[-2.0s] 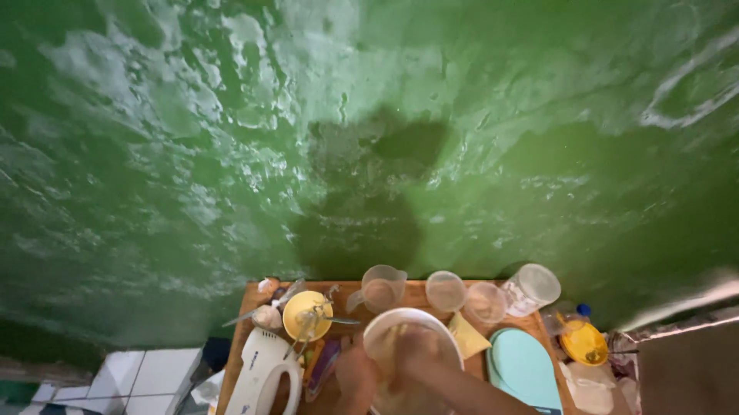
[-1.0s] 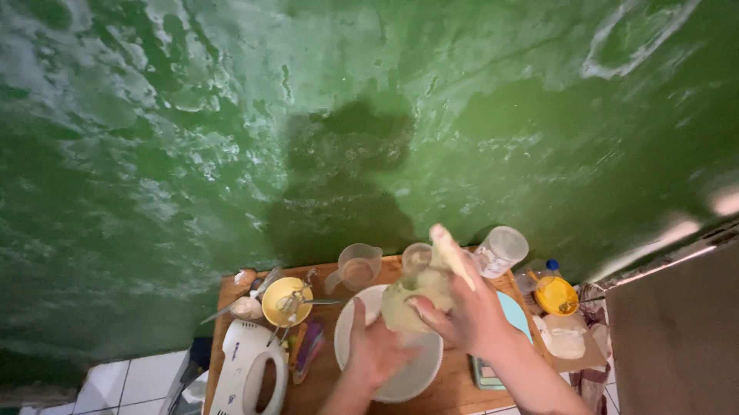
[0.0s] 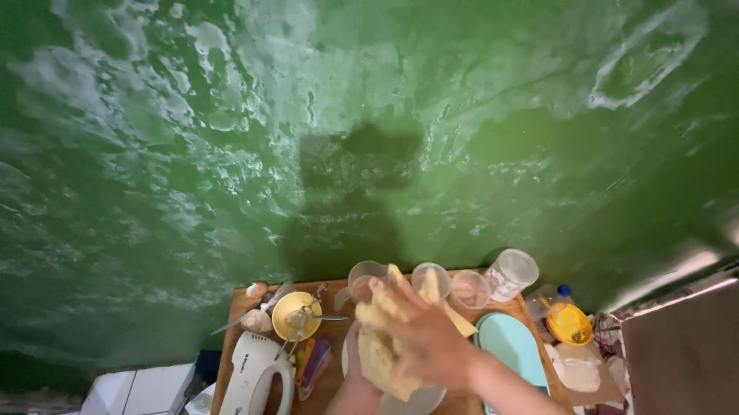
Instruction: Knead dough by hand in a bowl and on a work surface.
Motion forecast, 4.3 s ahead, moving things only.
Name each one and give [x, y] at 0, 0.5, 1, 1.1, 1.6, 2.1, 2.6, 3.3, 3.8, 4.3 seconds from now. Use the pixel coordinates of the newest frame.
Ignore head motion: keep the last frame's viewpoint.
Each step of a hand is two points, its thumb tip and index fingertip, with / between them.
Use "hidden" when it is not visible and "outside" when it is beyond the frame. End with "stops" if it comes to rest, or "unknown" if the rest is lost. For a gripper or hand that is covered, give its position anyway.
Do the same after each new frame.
pale yellow dough: [383, 349] [383, 323] [419, 314] [440, 318] [417, 328] [410, 332] [387, 307] [495, 343] [405, 325] [397, 336]
left hand: [366, 308]/[394, 295] [363, 308]/[382, 288] [308, 350]/[358, 256] [309, 376]/[357, 270] [410, 344]/[410, 267] [315, 291]/[365, 236] [352, 277]/[391, 263] unknown
right hand: [382, 396]/[362, 317] [413, 367]/[410, 336] [426, 410]/[437, 364] unknown

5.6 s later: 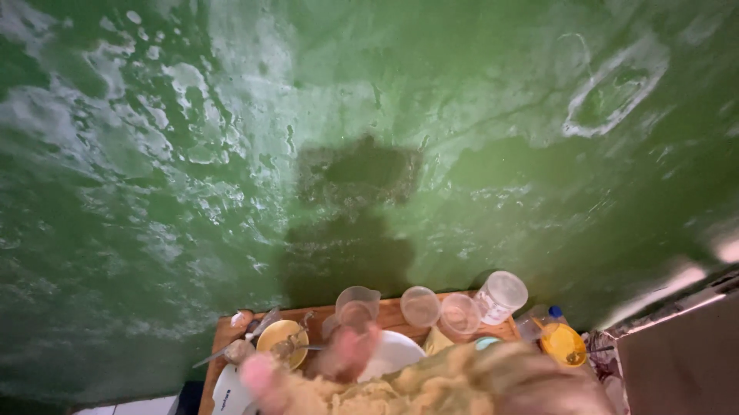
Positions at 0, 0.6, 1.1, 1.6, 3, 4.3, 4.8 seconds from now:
pale yellow dough: hidden [402, 378] [385, 370] [359, 320] [405, 357] [372, 362] [385, 379]

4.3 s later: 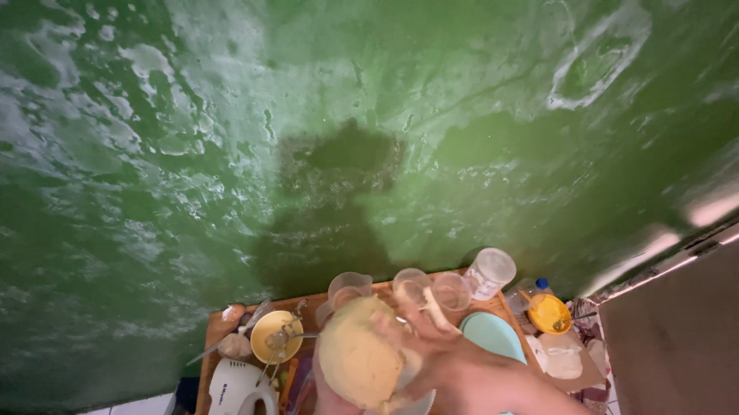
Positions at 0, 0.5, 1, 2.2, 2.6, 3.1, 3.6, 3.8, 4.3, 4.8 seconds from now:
pale yellow dough: [361, 352] [378, 364] [364, 371] [370, 390] [378, 388] [397, 397] stops
right hand: outside/[404, 400] [440, 409]/[435, 374] [466, 411]/[432, 317] [381, 405]/[381, 380] [395, 403]/[389, 362] [431, 327]/[416, 315] [499, 299]/[417, 292] [511, 296]/[423, 290] [531, 281]/[453, 257] [525, 286]/[454, 260]

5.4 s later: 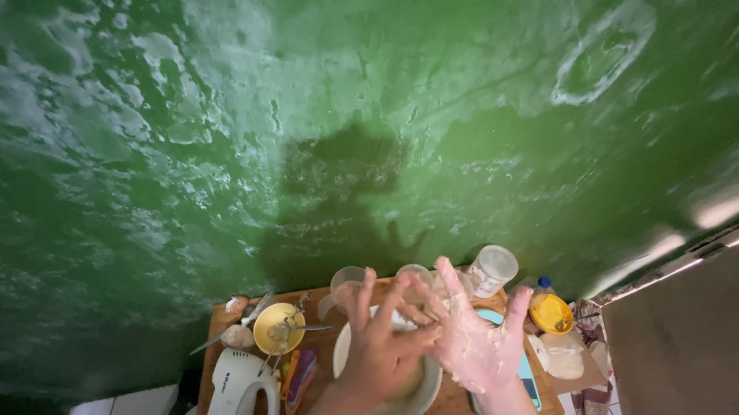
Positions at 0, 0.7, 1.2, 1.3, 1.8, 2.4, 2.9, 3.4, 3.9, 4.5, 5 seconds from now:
left hand: [420, 339]/[425, 328] [417, 335]/[413, 330] [430, 354]/[432, 344] [442, 361]/[446, 352] [429, 361]/[434, 353] [429, 362]/[433, 352] [434, 376]/[438, 366] [421, 360]/[426, 348] [398, 334]/[400, 322] [396, 341]/[395, 322] [394, 345]/[399, 325]
right hand: [532, 287]/[444, 258] [504, 313]/[408, 298] [499, 295]/[410, 287] [494, 298]/[408, 291] [477, 297]/[396, 297] [485, 286]/[404, 276] [488, 278]/[411, 261] [481, 287]/[406, 271] [457, 353]/[395, 316] [442, 399]/[405, 327] [445, 395]/[408, 335]

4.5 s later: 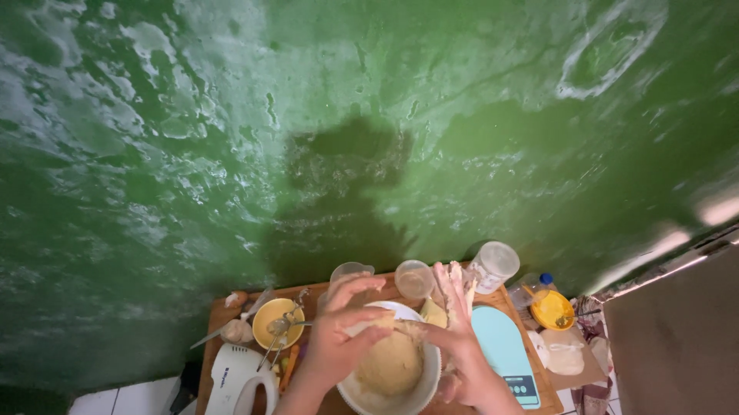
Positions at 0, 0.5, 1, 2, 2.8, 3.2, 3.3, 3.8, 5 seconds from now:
left hand: [393, 333]/[392, 315] [392, 337]/[396, 317] [410, 339]/[415, 333] [396, 326]/[396, 324] [399, 315]/[405, 302] [400, 313]/[404, 304] [392, 305]/[396, 294] [387, 308]/[395, 293] [310, 317]/[348, 286]
right hand: [439, 392]/[403, 320] [442, 388]/[406, 327] [409, 405]/[396, 377] [424, 397]/[416, 378] [426, 410]/[416, 394] [421, 406]/[417, 393] [422, 406]/[419, 392] [426, 376]/[419, 343] [387, 376]/[392, 350]

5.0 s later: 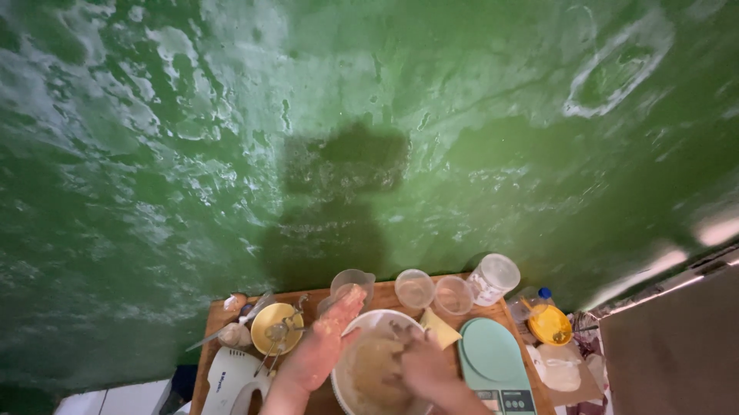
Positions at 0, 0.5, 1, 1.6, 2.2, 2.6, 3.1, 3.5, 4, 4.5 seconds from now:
left hand: [317, 322]/[354, 292] [376, 355]/[404, 306] [278, 307]/[360, 280] [283, 303]/[357, 271] [393, 328]/[391, 317] [418, 351]/[420, 332] [429, 339]/[430, 334] [424, 337]/[422, 332] [444, 365]/[449, 355] [411, 348]/[421, 338]
right hand: [388, 386]/[393, 359] [387, 363]/[381, 344] [378, 382]/[387, 347] [409, 326]/[405, 322] [493, 297]/[428, 291] [531, 289]/[459, 261] [539, 305]/[461, 267] [538, 326]/[454, 272] [521, 307]/[441, 276] [427, 367]/[427, 331]

